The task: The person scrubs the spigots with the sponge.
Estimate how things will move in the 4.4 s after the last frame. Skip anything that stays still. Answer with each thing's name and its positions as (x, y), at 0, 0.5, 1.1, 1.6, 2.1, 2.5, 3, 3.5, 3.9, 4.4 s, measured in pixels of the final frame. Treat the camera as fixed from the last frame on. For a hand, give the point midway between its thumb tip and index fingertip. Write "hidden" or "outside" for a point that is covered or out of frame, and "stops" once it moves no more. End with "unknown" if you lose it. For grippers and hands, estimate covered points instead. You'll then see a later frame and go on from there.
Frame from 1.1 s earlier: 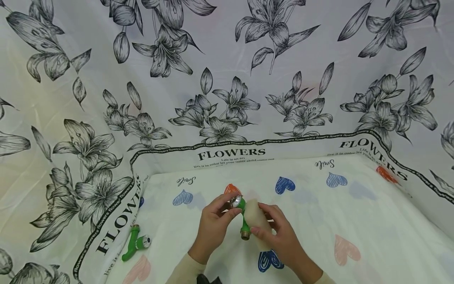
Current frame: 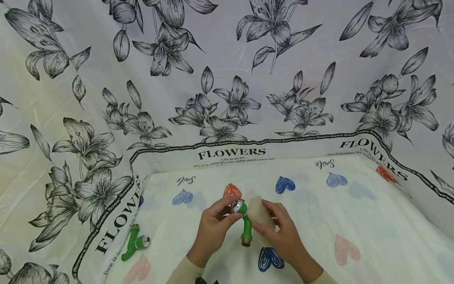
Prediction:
beige sponge: (260, 215) (256, 220) (248, 227) (255, 220) (257, 217) (244, 230) (251, 223) (261, 212) (267, 209) (257, 217)
green spigot with chrome-capped knob: (245, 219) (242, 216) (240, 206) (240, 216) (242, 219) (238, 205) (238, 207) (244, 211) (247, 214) (242, 211)
left hand: (236, 207) (234, 206) (231, 204) (232, 207) (234, 207) (228, 202) (226, 205) (231, 209) stops
right hand: (253, 212) (249, 216) (241, 227) (247, 216) (249, 214) (238, 229) (245, 223) (254, 212) (258, 208) (251, 215)

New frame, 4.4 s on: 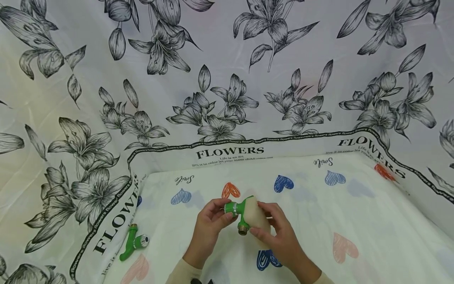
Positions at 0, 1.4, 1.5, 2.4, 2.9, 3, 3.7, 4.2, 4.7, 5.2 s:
beige sponge: (255, 216) (259, 213) (260, 212) (249, 221) (249, 218) (249, 217) (256, 209) (260, 208) (252, 215) (245, 222)
green spigot with chrome-capped knob: (240, 210) (242, 211) (242, 211) (234, 209) (237, 232) (237, 230) (244, 220) (246, 219) (240, 221) (241, 200)
left hand: (227, 208) (228, 211) (228, 211) (227, 214) (236, 222) (237, 223) (245, 226) (245, 225) (242, 224) (236, 220)
right hand: (249, 214) (252, 212) (253, 211) (243, 222) (243, 218) (243, 218) (250, 208) (253, 205) (246, 212) (238, 224)

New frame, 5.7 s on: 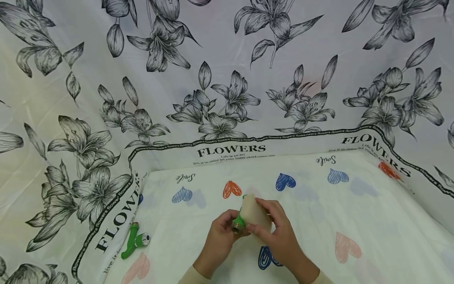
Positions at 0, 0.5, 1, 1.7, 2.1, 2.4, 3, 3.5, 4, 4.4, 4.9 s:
beige sponge: (254, 213) (260, 209) (256, 213) (246, 223) (249, 222) (257, 219) (255, 220) (249, 223) (255, 219) (256, 220) (246, 226)
green spigot with chrome-capped knob: (240, 221) (243, 216) (241, 219) (233, 206) (234, 205) (237, 206) (236, 205) (232, 201) (237, 204) (240, 207) (236, 200)
left hand: (241, 225) (244, 225) (242, 224) (237, 215) (234, 215) (238, 215) (239, 215) (233, 212) (237, 215) (238, 215) (231, 212)
right hand: (246, 212) (252, 207) (248, 210) (238, 223) (241, 220) (248, 214) (247, 213) (241, 220) (246, 214) (247, 214) (240, 224)

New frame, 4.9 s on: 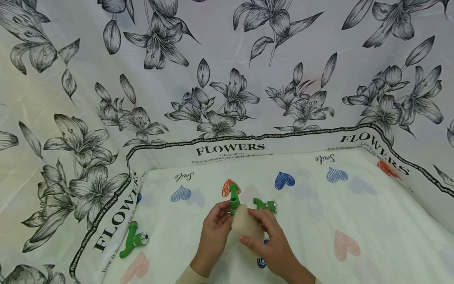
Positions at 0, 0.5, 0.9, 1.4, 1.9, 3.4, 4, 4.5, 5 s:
beige sponge: (245, 225) (245, 226) (251, 220) (256, 220) (248, 225) (260, 215) (256, 219) (254, 219) (258, 217)
green spigot with chrome-capped knob: (235, 199) (236, 201) (237, 203) (242, 208) (234, 207) (233, 217) (230, 215) (229, 215) (231, 218)
left hand: (231, 211) (232, 214) (236, 214) (240, 218) (234, 216) (235, 219) stops
right hand: (239, 223) (237, 225) (243, 218) (248, 214) (241, 222) (253, 209) (249, 214) (247, 216) (250, 211)

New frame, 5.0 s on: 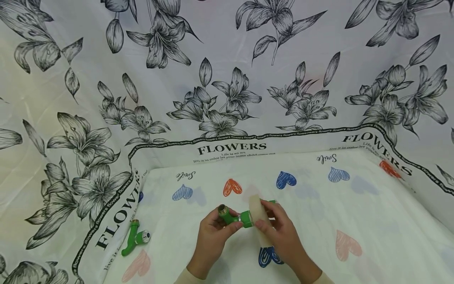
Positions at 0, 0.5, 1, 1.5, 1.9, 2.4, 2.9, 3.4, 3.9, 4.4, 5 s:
beige sponge: (260, 216) (258, 218) (254, 220) (260, 217) (254, 220) (253, 223) (261, 221) (258, 221) (291, 212) (324, 214) (323, 218)
green spigot with chrome-capped knob: (233, 217) (233, 216) (229, 214) (233, 218) (229, 216) (191, 210) (170, 222) (171, 223) (167, 228) stops
left hand: (234, 220) (234, 218) (232, 217) (234, 216) (228, 219) (185, 210) (161, 219) (167, 217) (224, 199) (260, 195) (275, 204)
right hand: (252, 211) (252, 211) (247, 217) (252, 211) (246, 215) (246, 220) (253, 217) (252, 217) (286, 207) (319, 208) (318, 212)

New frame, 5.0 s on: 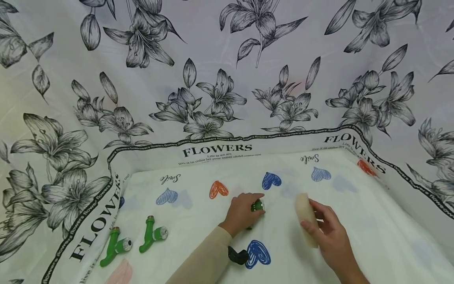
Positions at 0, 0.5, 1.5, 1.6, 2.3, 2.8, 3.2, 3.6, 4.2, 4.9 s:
beige sponge: (306, 217) (290, 219) (246, 216) (247, 214) (250, 213) (235, 226) (237, 225) (243, 220) (251, 214) (238, 228)
green spigot with chrome-capped knob: (256, 207) (249, 207) (229, 210) (231, 215) (232, 216) (227, 202) (227, 201) (227, 210) (232, 218) (226, 206)
left hand: (261, 205) (252, 199) (225, 196) (226, 198) (226, 201) (219, 197) (220, 198) (222, 202) (225, 204) (216, 199)
right hand: (302, 211) (285, 213) (239, 212) (241, 210) (243, 208) (228, 226) (231, 224) (236, 217) (243, 210) (231, 228)

